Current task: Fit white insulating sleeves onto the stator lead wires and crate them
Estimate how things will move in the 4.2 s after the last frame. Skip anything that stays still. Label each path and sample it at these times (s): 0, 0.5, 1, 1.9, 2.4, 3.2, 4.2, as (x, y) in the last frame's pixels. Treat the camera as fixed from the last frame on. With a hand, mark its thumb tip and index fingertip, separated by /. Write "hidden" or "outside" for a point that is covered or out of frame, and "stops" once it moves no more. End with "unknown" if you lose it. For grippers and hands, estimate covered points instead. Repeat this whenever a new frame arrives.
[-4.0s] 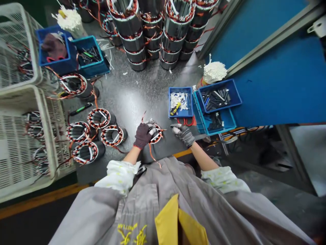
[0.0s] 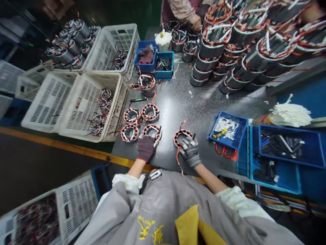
wound stator with lead wires: (183, 140) (164, 112) (164, 109) stops
wound stator with lead wires: (151, 134) (145, 132) (146, 126) stops
wound stator with lead wires: (215, 41) (215, 41) (215, 41) (215, 41) (215, 34) (211, 57) (213, 127)
wound stator with lead wires: (206, 63) (206, 63) (206, 63) (206, 63) (204, 56) (203, 76) hidden
wound stator with lead wires: (201, 73) (201, 73) (201, 73) (201, 73) (200, 78) (200, 86) hidden
wound stator with lead wires: (197, 82) (197, 82) (197, 82) (197, 82) (197, 86) (197, 93) hidden
left hand: (156, 142)/(154, 135) (151, 138)/(150, 131) (159, 133)/(162, 127) (206, 105)/(205, 103) (213, 76)/(213, 74) (201, 98)/(198, 99) (214, 135)/(210, 131)
right hand: (181, 148)/(179, 143) (161, 119)/(160, 113) (190, 133)/(189, 127) (188, 145)/(186, 137) stops

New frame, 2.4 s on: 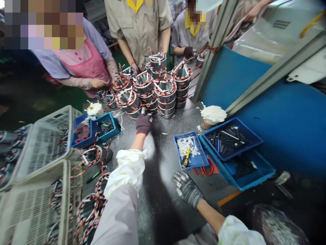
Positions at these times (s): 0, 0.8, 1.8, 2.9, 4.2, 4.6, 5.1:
wound stator with lead wires: (128, 100) (134, 117) (161, 201) (168, 219) (164, 214) (170, 221) (173, 207)
wound stator with lead wires: (133, 112) (141, 127) hidden hidden hidden hidden (193, 211)
wound stator with lead wires: (143, 124) (146, 133) hidden hidden hidden hidden (204, 217)
wound stator with lead wires: (146, 129) (150, 137) hidden hidden hidden hidden (209, 222)
left hand: (151, 119)/(151, 116) (154, 142)/(153, 142) (176, 192)/(173, 184) (173, 213)/(174, 203) (159, 203)/(149, 181) (167, 203)/(167, 184) (158, 205)/(156, 182)

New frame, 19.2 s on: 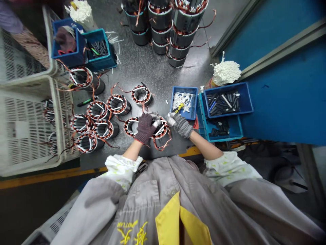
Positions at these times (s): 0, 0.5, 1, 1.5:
wound stator with lead wires: (159, 128) (158, 127) (143, 129) (134, 123)
left hand: (157, 122)/(156, 120) (158, 124)/(156, 119) (151, 136)/(147, 132) (145, 131)/(140, 129)

